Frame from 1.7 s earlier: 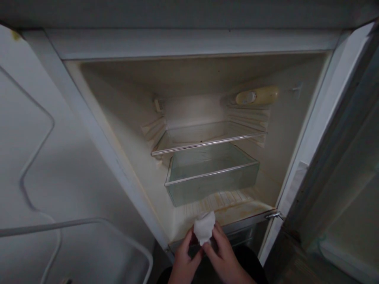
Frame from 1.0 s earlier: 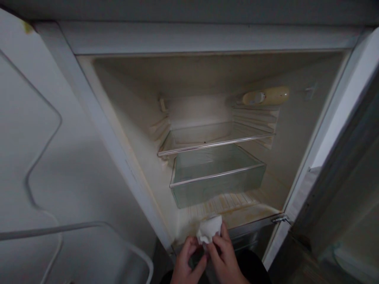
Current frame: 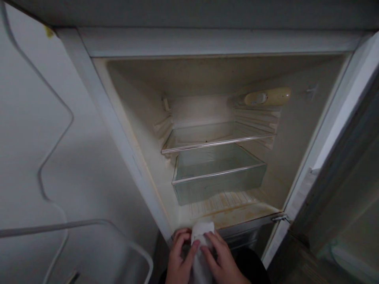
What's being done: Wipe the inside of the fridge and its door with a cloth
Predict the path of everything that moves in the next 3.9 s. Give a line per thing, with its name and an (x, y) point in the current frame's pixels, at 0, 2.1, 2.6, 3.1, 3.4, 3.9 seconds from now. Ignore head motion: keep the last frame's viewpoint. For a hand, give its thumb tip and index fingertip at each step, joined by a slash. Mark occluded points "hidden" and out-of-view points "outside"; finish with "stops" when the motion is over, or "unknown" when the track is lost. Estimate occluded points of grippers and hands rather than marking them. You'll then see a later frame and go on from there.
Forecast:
white cleaning cloth: (202, 246) (211, 254) (233, 212) (247, 185) (253, 173) (248, 175)
left hand: (197, 242)/(195, 243) outside unknown

